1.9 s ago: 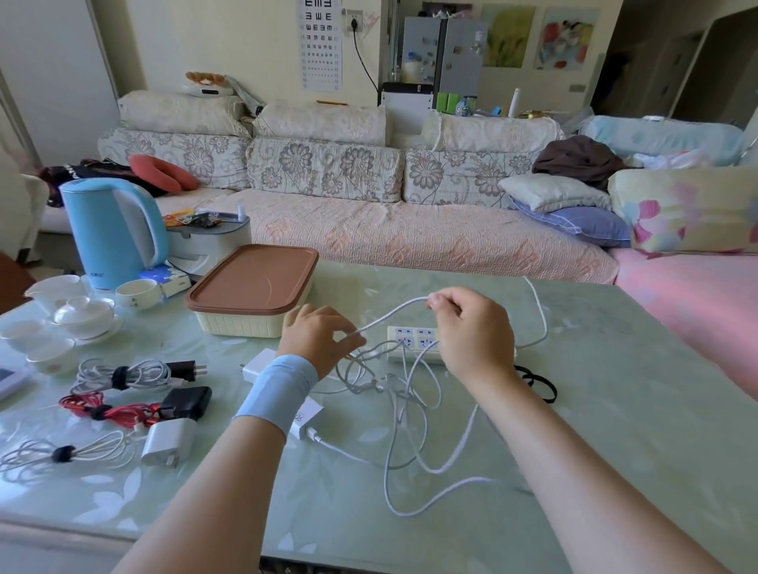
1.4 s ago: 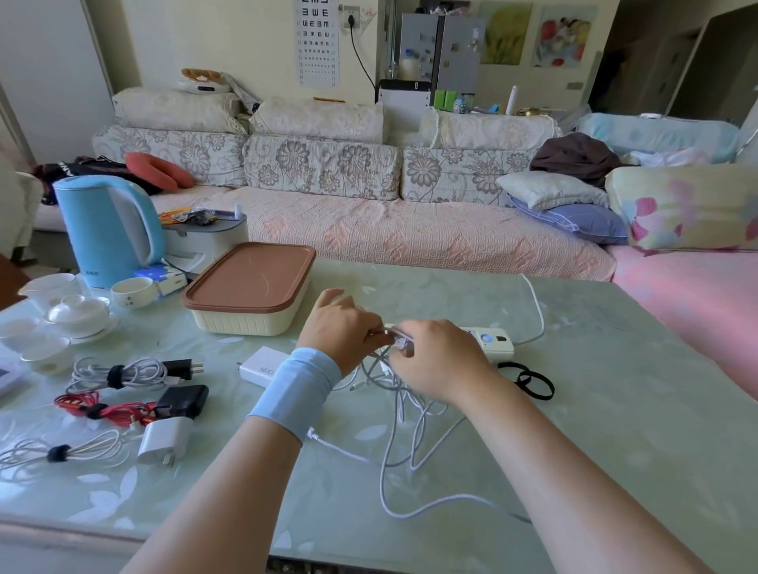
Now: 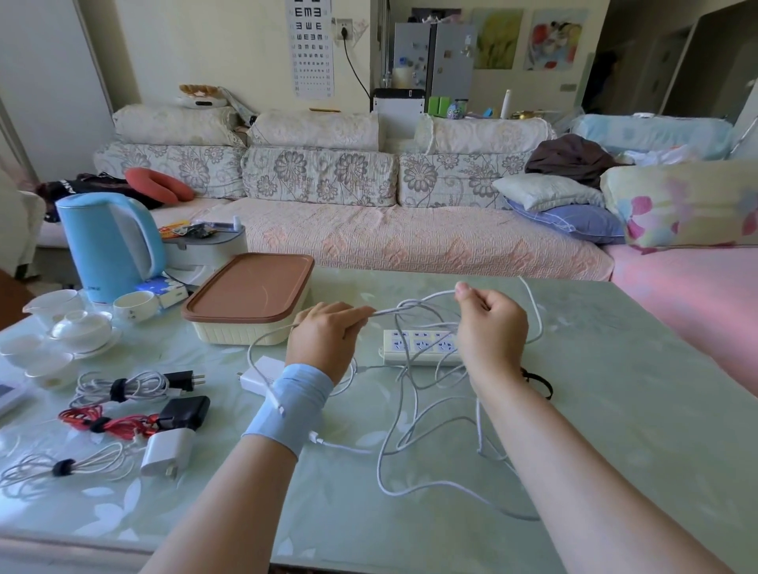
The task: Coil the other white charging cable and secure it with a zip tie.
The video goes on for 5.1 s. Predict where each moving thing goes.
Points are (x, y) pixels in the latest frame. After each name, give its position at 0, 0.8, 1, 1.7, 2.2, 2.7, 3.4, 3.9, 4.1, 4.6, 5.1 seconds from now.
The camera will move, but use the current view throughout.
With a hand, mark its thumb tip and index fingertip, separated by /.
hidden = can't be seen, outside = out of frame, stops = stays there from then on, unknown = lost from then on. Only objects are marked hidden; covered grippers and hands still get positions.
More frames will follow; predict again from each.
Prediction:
white charging cable with 90W adapter: (409, 385) (412, 397) (406, 396) (412, 423) (414, 408) (417, 420) (410, 422) (416, 423) (404, 424) (405, 437) (427, 411)
thin white cable with small charger: (346, 376) (346, 376) (346, 376) (346, 376) (346, 376) (346, 376) (352, 380) (345, 325) (327, 351) stops
left hand: (361, 315)/(369, 313) (390, 353)/(400, 312) (380, 312)/(400, 322) (396, 360)/(393, 366) (380, 343)/(384, 350) (380, 339)/(381, 338) (377, 357)/(372, 352) (331, 302)/(336, 274) (329, 353)/(353, 365) (348, 402)/(357, 397) (329, 386)/(351, 366)
right hand: (463, 282)/(461, 310) (435, 294)/(422, 302) (437, 294)/(425, 299) (426, 338)/(391, 296) (482, 280)/(475, 307) (452, 288)/(445, 312) (457, 315)/(453, 323) (454, 310)/(453, 323) (438, 324)/(438, 338) (390, 407)/(399, 381) (439, 351)/(441, 340)

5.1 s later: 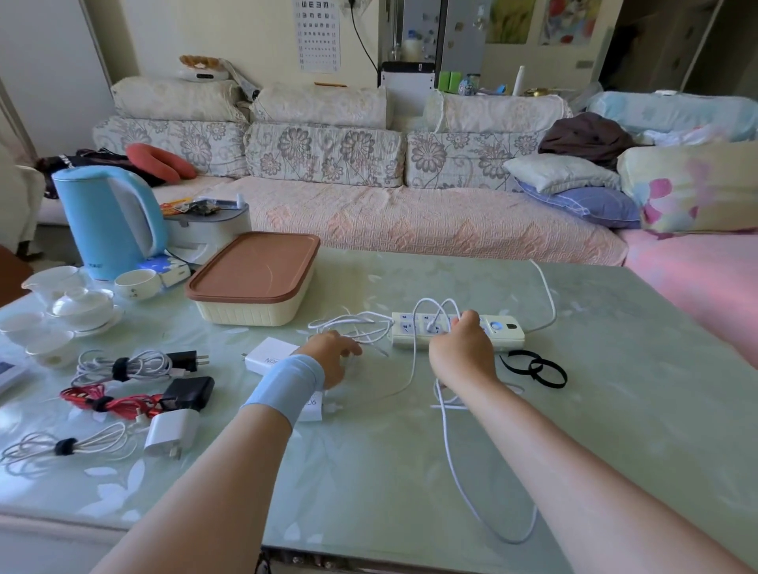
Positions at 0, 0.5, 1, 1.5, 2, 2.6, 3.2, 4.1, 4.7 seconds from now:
white charging cable with 90W adapter: (438, 396) (421, 401) (409, 404) (409, 382) (403, 395) (444, 384) (477, 394) (454, 375) (442, 384)
left hand: (337, 369)/(359, 349) (341, 349)/(343, 346) (337, 424)/(336, 425) (324, 334)/(329, 341) (406, 343)/(408, 360) (425, 313)/(427, 322) (448, 331)/(482, 314) (399, 366)/(404, 361) (357, 384)/(364, 308)
right hand: (451, 335)/(453, 324) (436, 318)/(434, 335) (448, 322)/(426, 321) (466, 325)/(460, 342) (422, 331)/(402, 326) (407, 357)/(416, 333) (448, 371)/(447, 384) (483, 364)/(477, 367) (472, 357)/(471, 387)

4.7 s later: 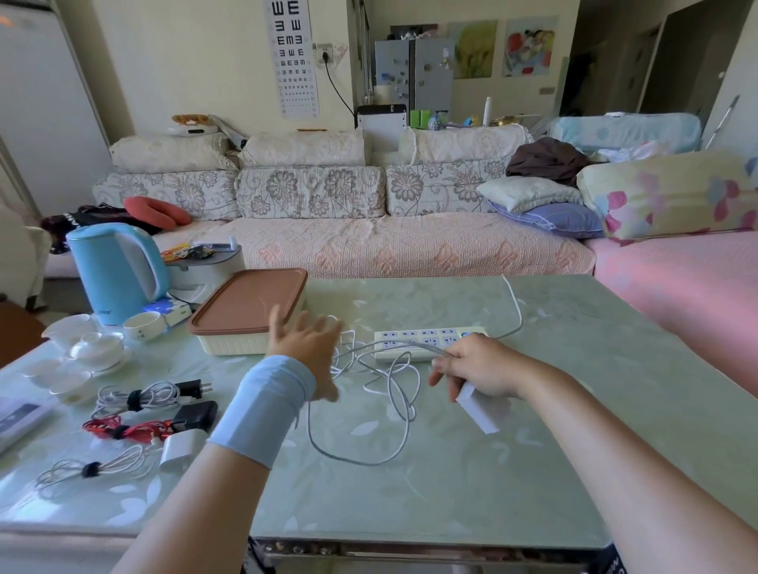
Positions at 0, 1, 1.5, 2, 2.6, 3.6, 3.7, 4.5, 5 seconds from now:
white charging cable with 90W adapter: (409, 385) (413, 380) (400, 406) (395, 415) (425, 410) (463, 431) (473, 448) (409, 406) (408, 438)
left hand: (339, 392)/(342, 328) (389, 341)/(393, 340) (368, 403)/(372, 395) (399, 343)/(403, 359) (426, 329)/(436, 360) (333, 257)/(373, 264) (348, 263)/(408, 299) (357, 291)/(369, 306) (383, 311)/(398, 320)
right hand: (432, 360)/(432, 385) (461, 360)/(428, 364) (477, 365)/(499, 376) (463, 380)/(474, 350) (441, 317)/(436, 332) (425, 407)/(447, 417) (428, 354)/(426, 356) (408, 419)/(383, 409) (389, 379)/(374, 371)

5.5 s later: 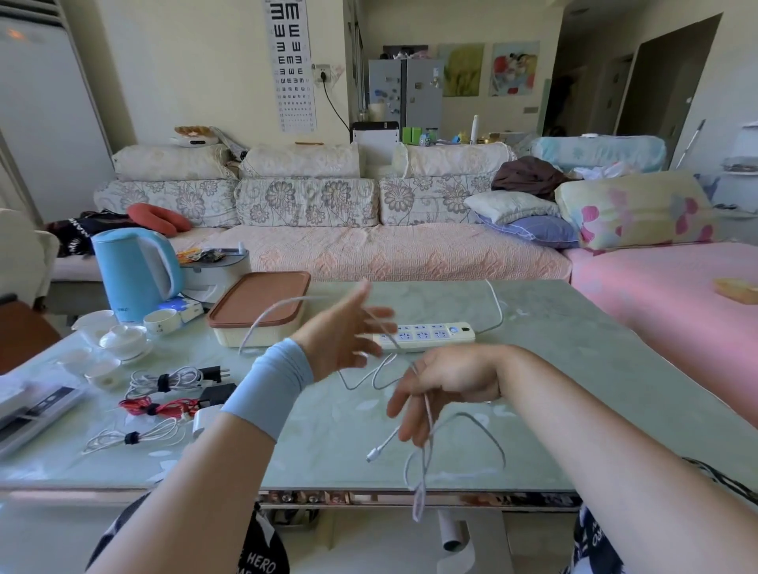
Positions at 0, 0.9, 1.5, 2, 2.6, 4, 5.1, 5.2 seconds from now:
white charging cable with 90W adapter: (409, 385) (376, 370) (387, 386) (385, 383) (388, 390) (392, 397) (400, 397) (399, 394)
left hand: (367, 284)/(394, 318) (242, 296)/(261, 291) (394, 334)/(406, 332) (358, 311)/(331, 337) (385, 325)/(359, 350) (411, 334)/(413, 353) (411, 356)/(412, 345) (408, 352)/(411, 348)
right hand: (397, 388)/(394, 418) (429, 388)/(433, 392) (392, 355)/(394, 364) (435, 316)/(420, 322) (400, 331)/(403, 349) (401, 340)/(400, 362) (423, 354)/(409, 357) (422, 360)/(410, 354)

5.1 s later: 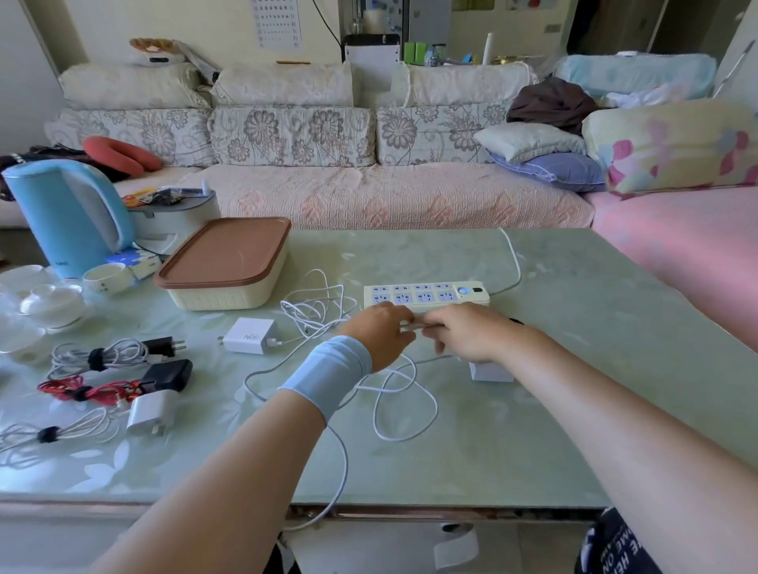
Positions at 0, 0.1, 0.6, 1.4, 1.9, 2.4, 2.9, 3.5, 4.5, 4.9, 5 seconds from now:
white charging cable with 90W adapter: (397, 379) (395, 375) (397, 348) (402, 335) (387, 323) (391, 325) (371, 325) (394, 320) (421, 329) (413, 322) (413, 328)
left hand: (411, 328)/(412, 313) (408, 322)/(411, 317) (410, 328)/(406, 326) (383, 255)/(351, 273) (288, 294)/(284, 289) (425, 302)/(418, 318) (361, 335)/(340, 350) (340, 218)/(347, 225) (352, 269)/(345, 267) (343, 253)/(336, 254) (314, 243)/(306, 244)
right hand: (426, 326)/(409, 329) (425, 333)/(410, 324) (439, 296)/(440, 315) (485, 260)/(473, 264) (463, 262)/(458, 279) (444, 272)/(426, 290) (467, 273)/(457, 285) (388, 276)/(380, 303) (423, 274)/(421, 292) (397, 364)/(397, 368) (409, 366)/(414, 372)

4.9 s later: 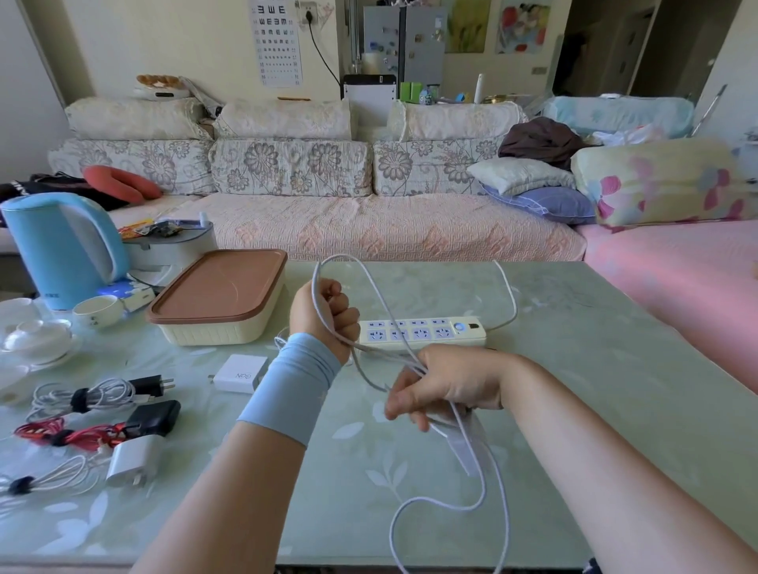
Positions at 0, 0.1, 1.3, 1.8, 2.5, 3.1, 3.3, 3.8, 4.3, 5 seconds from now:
white charging cable with 90W adapter: (409, 367) (408, 374) (404, 374) (422, 372) (407, 384) (408, 388) (410, 383) (410, 376) (393, 359) (385, 356)
left hand: (338, 294)/(330, 296) (309, 283)/(301, 286) (351, 295)/(337, 293) (309, 282)/(308, 288) (400, 314)/(417, 331) (387, 334)/(395, 342) (344, 310)/(353, 323) (402, 319)/(412, 330) (311, 303)/(314, 301) (291, 293)/(287, 294)
right hand: (391, 414)/(392, 417) (404, 415)/(409, 422) (357, 390)/(362, 383) (400, 337)/(411, 364) (390, 321)/(390, 358) (392, 333)/(378, 378) (389, 381)/(399, 402) (386, 346)/(386, 360) (416, 393)/(410, 380) (403, 420)/(399, 418)

